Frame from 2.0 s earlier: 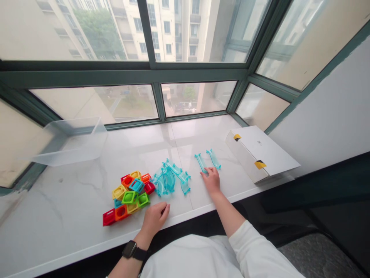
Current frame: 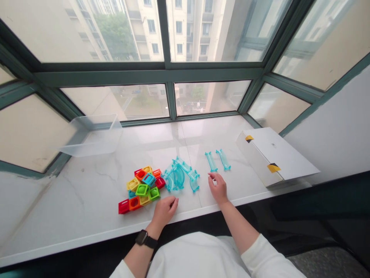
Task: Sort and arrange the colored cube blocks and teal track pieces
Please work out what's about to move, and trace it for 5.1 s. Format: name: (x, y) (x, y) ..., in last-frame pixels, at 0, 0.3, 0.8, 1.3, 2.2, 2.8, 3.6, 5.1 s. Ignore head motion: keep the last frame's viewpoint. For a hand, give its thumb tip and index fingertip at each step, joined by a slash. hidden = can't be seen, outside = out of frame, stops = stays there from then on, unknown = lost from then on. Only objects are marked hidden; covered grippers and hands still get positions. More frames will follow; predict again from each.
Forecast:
teal straight track piece: (186, 168) (186, 168) (185, 168) (187, 167) (191, 167) (194, 166) (200, 173) (185, 181)
teal straight track piece: hidden hidden hidden (181, 165) (175, 167) (173, 164) (178, 167) (178, 167)
left hand: (177, 200)/(172, 210) (176, 199)/(173, 209) (177, 199)/(173, 209) (177, 200)/(173, 209) (176, 199)/(173, 209) (176, 199)/(172, 209) (179, 198)/(178, 201) (185, 185)/(186, 190)
right hand: (210, 177)/(208, 175) (195, 181)/(196, 187) (186, 172)/(186, 166) (193, 165)/(193, 167) (190, 173)/(191, 172) (200, 167)/(201, 169) (204, 176)/(208, 179) (190, 198)/(190, 187)

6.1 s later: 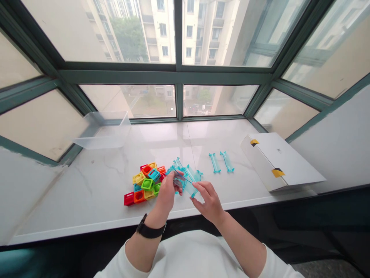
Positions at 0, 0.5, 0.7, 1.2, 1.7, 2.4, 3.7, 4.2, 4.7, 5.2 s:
teal straight track piece: (187, 184) (214, 171) (232, 169) (236, 160) (228, 159) stops
left hand: (175, 171)/(182, 175) (196, 193)/(199, 191) (187, 202)/(189, 203) (184, 198)/(182, 206) (184, 199)/(181, 207) (185, 199)/(181, 207) (185, 200)/(185, 204) (185, 200)/(180, 211) (185, 201)/(180, 211) (184, 198)/(185, 195)
right hand: (194, 196)/(193, 184) (220, 186)/(223, 176) (235, 182)/(239, 174) (235, 171)/(240, 167) (228, 167)/(232, 162) (227, 167)/(231, 162) (235, 171)/(239, 167) (193, 186)/(191, 186) (181, 182)/(182, 186) (181, 178)/(184, 181)

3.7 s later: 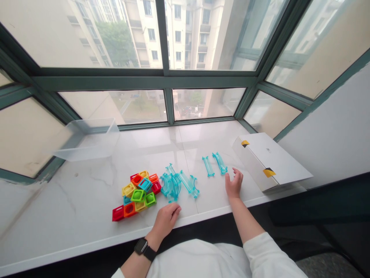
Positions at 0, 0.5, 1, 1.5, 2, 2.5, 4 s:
left hand: (179, 209)/(180, 214) (179, 209)/(174, 222) (179, 211)/(175, 221) (178, 208)/(179, 203) (178, 206)/(180, 199) (172, 202)/(171, 193) (167, 197)/(173, 210)
right hand: (228, 174)/(232, 169) (187, 194)/(185, 193) (174, 190)/(176, 194) (174, 186)/(177, 189) (176, 185)/(180, 187) (178, 191)/(180, 192) (181, 188)/(186, 193)

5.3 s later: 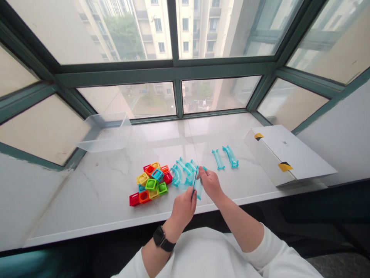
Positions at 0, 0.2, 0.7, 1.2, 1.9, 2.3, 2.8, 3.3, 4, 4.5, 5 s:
teal straight track piece: (198, 182) (195, 182) (185, 172) (198, 170) (227, 160) (220, 158) stops
left hand: (195, 192)/(195, 195) (193, 191)/(194, 197) (185, 182)/(188, 189) (202, 183)/(206, 185) (194, 196)/(194, 204) stops
right hand: (200, 166)/(198, 180) (196, 172)/(194, 180) (193, 189)/(185, 182) (204, 187)/(201, 178) (230, 170)/(232, 164) (221, 167)/(222, 162) (220, 167)/(221, 162) (220, 167)/(221, 162) (219, 168)/(220, 163) (219, 168)/(222, 161) (203, 176)/(203, 168)

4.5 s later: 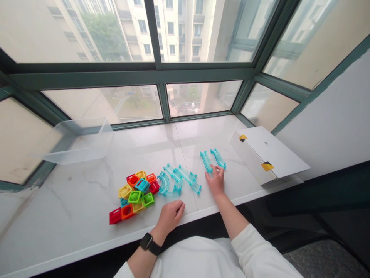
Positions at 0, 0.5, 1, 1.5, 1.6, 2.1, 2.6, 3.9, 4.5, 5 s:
teal straight track piece: (188, 179) (186, 176) (183, 179) (180, 177) (180, 178) (187, 173) (189, 174) (180, 176) (166, 179) (186, 188)
left hand: (183, 205)/(182, 212) (183, 205)/(182, 214) (183, 205)/(183, 213) (183, 206)/(185, 209) (184, 206)/(184, 210) (183, 206)/(184, 210) (183, 206)/(185, 209) (168, 178)/(168, 175) (173, 189)/(175, 193) (183, 199)/(186, 196)
right hand: (208, 172)/(211, 165) (192, 182)/(191, 174) (187, 185)/(186, 176) (187, 178)/(187, 178) (189, 176)/(188, 178) (194, 175)/(195, 170) (195, 180)/(195, 171) (190, 187)/(190, 172) (180, 206)/(176, 189) (182, 184)/(181, 191)

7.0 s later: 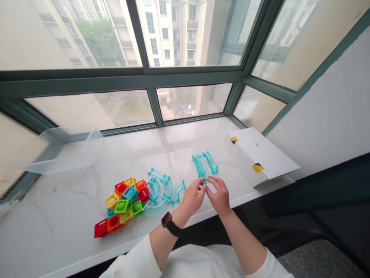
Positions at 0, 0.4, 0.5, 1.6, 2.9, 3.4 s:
left hand: (205, 186)/(206, 181) (202, 176)/(203, 173) (200, 175)/(200, 171) (197, 176)/(198, 176) stops
right hand: (207, 184)/(206, 178) (206, 174)/(205, 168) (206, 172)/(205, 167) (202, 173)/(201, 169) stops

